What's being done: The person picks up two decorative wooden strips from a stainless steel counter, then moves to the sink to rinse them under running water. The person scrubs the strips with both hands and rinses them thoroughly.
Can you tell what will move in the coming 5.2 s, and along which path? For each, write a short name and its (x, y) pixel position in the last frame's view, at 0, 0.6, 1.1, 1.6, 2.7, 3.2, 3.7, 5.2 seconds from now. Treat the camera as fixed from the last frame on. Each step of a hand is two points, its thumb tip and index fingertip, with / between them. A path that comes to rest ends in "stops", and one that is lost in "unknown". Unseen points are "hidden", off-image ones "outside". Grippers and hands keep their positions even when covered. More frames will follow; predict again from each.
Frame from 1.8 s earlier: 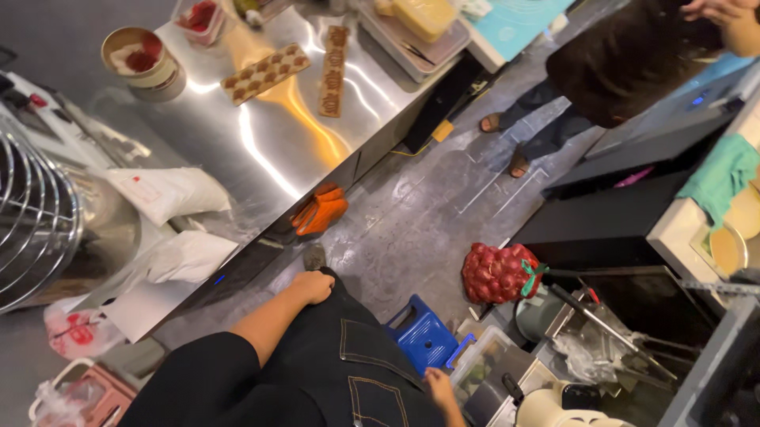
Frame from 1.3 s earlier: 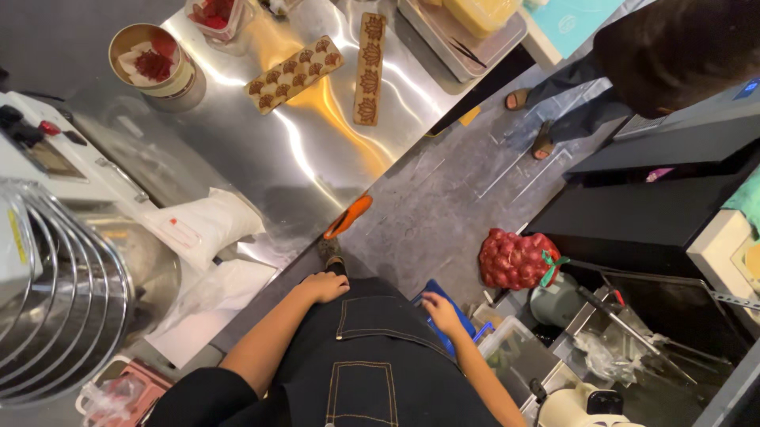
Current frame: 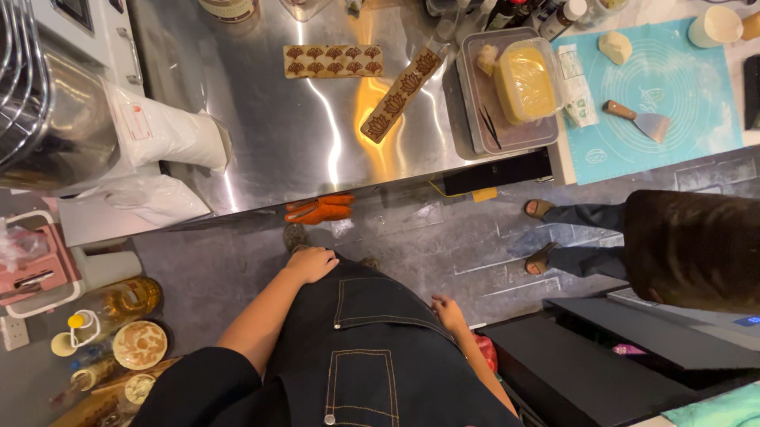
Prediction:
left hand: (337, 261)/(331, 259) (342, 264)/(336, 262) (354, 264)/(349, 259) (367, 265)/(361, 263) (362, 256)/(358, 252) (357, 256)/(355, 253) (350, 254)/(348, 251) (328, 259)/(327, 257)
right hand: (427, 294)/(425, 288) (435, 297)/(432, 292) (398, 211)/(401, 174) (424, 309)/(421, 302) (442, 314)/(442, 310) (435, 322)/(435, 319) (433, 323)/(432, 319) (428, 287)/(426, 282)

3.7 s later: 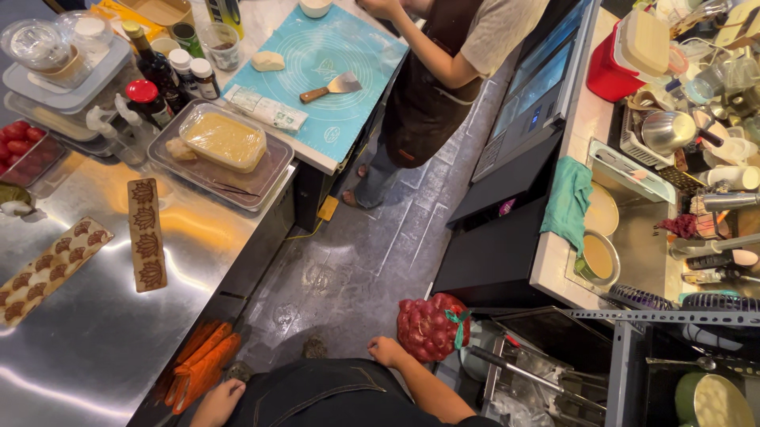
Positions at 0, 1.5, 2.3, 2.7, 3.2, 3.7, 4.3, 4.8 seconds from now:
left hand: (249, 381)/(248, 378) (238, 404)/(238, 403) (223, 402)/(223, 400) (168, 358)/(175, 352) (40, 332)/(50, 324) (26, 337)/(33, 335) (17, 332)/(27, 332) (18, 333)/(28, 328)
right hand: (365, 349)/(364, 346) (333, 330)/(331, 327) (341, 349)/(343, 356) (290, 306)/(286, 304) (214, 294)/(206, 294) (146, 250)/(147, 239) (135, 243)/(141, 234) (181, 225)/(169, 215)

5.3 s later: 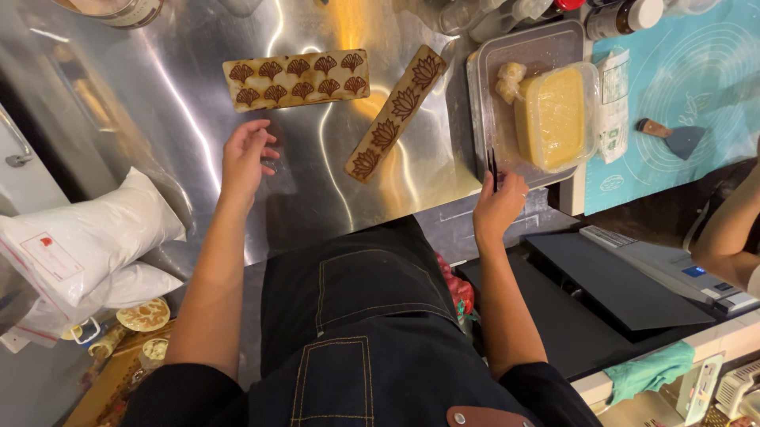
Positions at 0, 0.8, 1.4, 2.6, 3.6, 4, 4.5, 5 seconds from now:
wide tan strip with fan pattern: (297, 79) (297, 79) (308, 89) (564, 296) outside outside (666, 401) hidden
black tweezers: (493, 168) (388, 80) (390, 99) (569, 330) outside outside (652, 411) (605, 407)
left hand: (263, 132)/(268, 124) (246, 186)/(249, 173) (276, 174)/(280, 163) (419, 237)/(422, 233) (556, 250)/(551, 247) (584, 252)/(579, 249) (583, 262)/(592, 248) (571, 270)/(574, 261)
right hand: (486, 173)/(499, 169) (394, 83)/(396, 89) (400, 103)/(403, 112) (573, 343)/(567, 343) outside outside (647, 415)/(645, 413) (601, 409)/(598, 407)

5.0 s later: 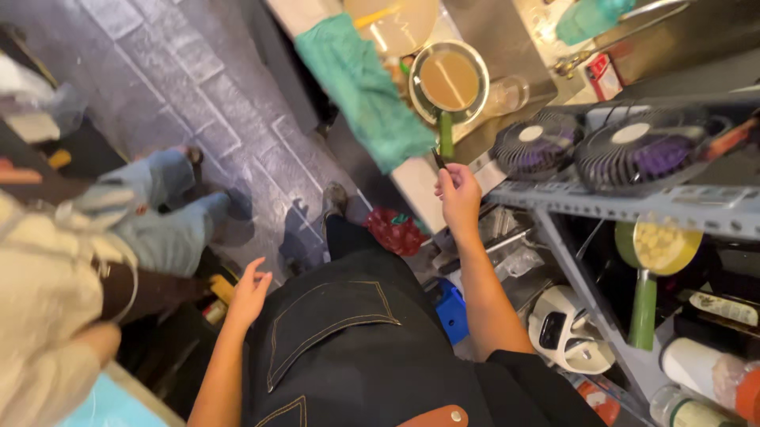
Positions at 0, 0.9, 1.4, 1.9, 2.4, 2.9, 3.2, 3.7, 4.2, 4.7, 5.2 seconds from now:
black tweezers: (439, 160) (298, 414) outside outside outside outside outside outside outside outside outside
left hand: (270, 276)/(262, 259) outside outside outside outside outside outside outside outside outside outside
right hand: (442, 173)/(443, 170) (302, 417)/(299, 410) outside outside outside outside outside outside outside outside outside

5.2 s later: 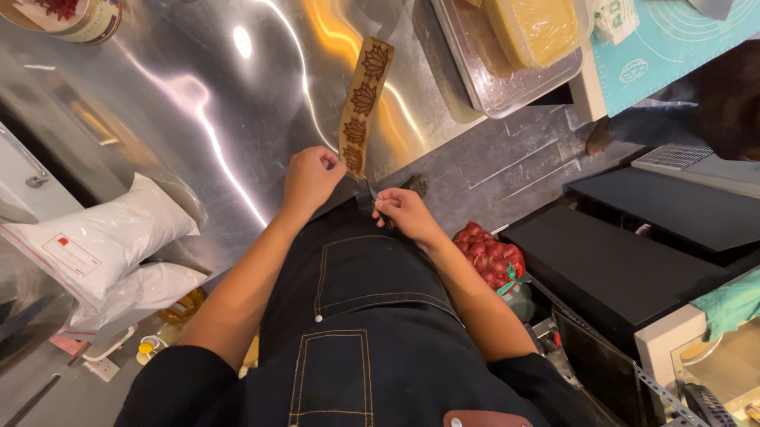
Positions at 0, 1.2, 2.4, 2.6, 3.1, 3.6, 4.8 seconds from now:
narrow tan strip with lotus pattern: (362, 104) (425, 139) (560, 190) (646, 227) outside outside (736, 315)
black tweezers: (373, 195) (443, 185) (559, 237) (627, 268) (744, 346) outside (728, 355)
left hand: (341, 165)/(332, 165) (415, 140)/(406, 136) (608, 193)/(619, 180) (720, 236)/(738, 227) outside outside outside
right hand: (379, 203)/(375, 204) (449, 203)/(444, 197) (560, 254)/(557, 243) (625, 286)/(623, 276) (742, 349)/(741, 343) outside (729, 357)/(721, 358)

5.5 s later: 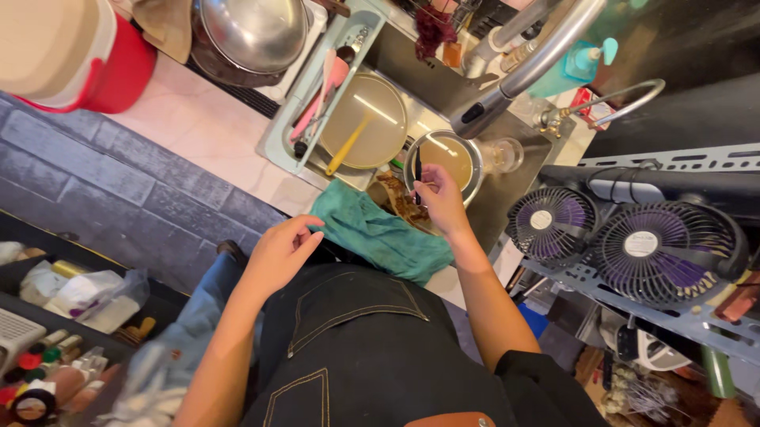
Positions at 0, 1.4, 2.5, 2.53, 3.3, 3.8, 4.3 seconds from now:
black tweezers: (418, 173) (200, 168) outside outside outside outside hidden
left hand: (320, 239)/(318, 227) (212, 220)/(206, 212) outside outside outside outside outside
right hand: (416, 184)/(418, 171) (217, 193)/(216, 183) outside outside outside outside outside

